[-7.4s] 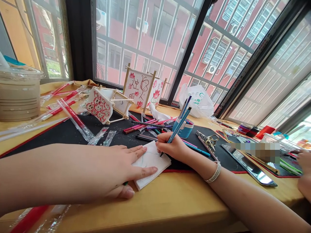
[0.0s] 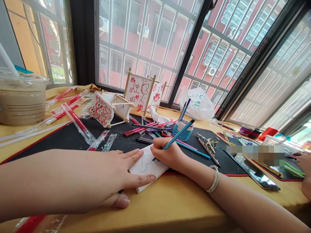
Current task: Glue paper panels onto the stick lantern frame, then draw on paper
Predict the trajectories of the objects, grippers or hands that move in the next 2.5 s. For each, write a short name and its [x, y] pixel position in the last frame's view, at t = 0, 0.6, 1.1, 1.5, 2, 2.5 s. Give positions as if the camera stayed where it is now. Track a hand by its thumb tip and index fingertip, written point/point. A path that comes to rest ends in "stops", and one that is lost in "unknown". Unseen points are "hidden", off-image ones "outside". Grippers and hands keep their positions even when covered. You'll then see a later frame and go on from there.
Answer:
light blue marker pen: [175, 138] [175, 137] [176, 132] [170, 140] [171, 139] [171, 135]
right hand: [154, 149]/[162, 153] [152, 145]/[162, 150] [155, 144]/[164, 148] [143, 148]/[154, 153] [143, 147]/[154, 153] [149, 144]/[158, 149]

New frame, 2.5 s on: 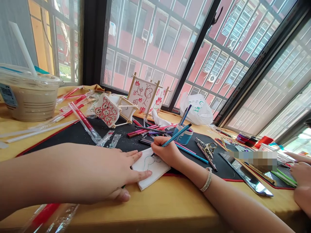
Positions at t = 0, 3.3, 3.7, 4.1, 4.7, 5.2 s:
light blue marker pen: [173, 138] [187, 139] [190, 138] [195, 140] [165, 144] [152, 118]
green marker pen: hidden [131, 163] [135, 152] [138, 144] [143, 132] [139, 122]
left hand: [127, 197]/[150, 174] [140, 161]/[131, 167] [141, 155]/[133, 156] [146, 150]/[137, 154] [158, 132]/[149, 142] [155, 120]/[143, 131]
right hand: [151, 145]/[160, 151] [159, 130]/[163, 136] [169, 123]/[168, 129] [168, 124]/[168, 136] [169, 129]/[167, 128] [172, 123]/[173, 118]

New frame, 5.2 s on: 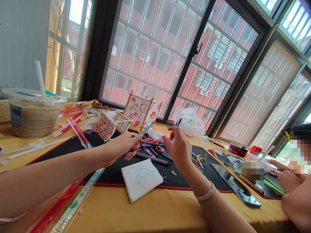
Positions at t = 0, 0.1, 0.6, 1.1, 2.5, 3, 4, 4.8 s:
light blue marker pen: [145, 132] [141, 128] [141, 135] [138, 126] [142, 149] [142, 149] stops
black marker pen: [150, 157] [150, 157] [150, 155] [163, 141] [162, 154] stops
green marker pen: [133, 137] [133, 137] [132, 141] [130, 134] [134, 155] stops
left hand: [147, 135]/[136, 144] [145, 132]/[134, 143] [150, 143]/[135, 150] [143, 131]/[133, 139] [139, 171]/[134, 165] [138, 171]/[132, 164] [139, 176]/[134, 168] [139, 176]/[134, 169]
right hand: [163, 137]/[165, 131] [159, 144]/[161, 142] [156, 162]/[159, 160] [159, 143]/[164, 147] [143, 161]/[151, 166] stops

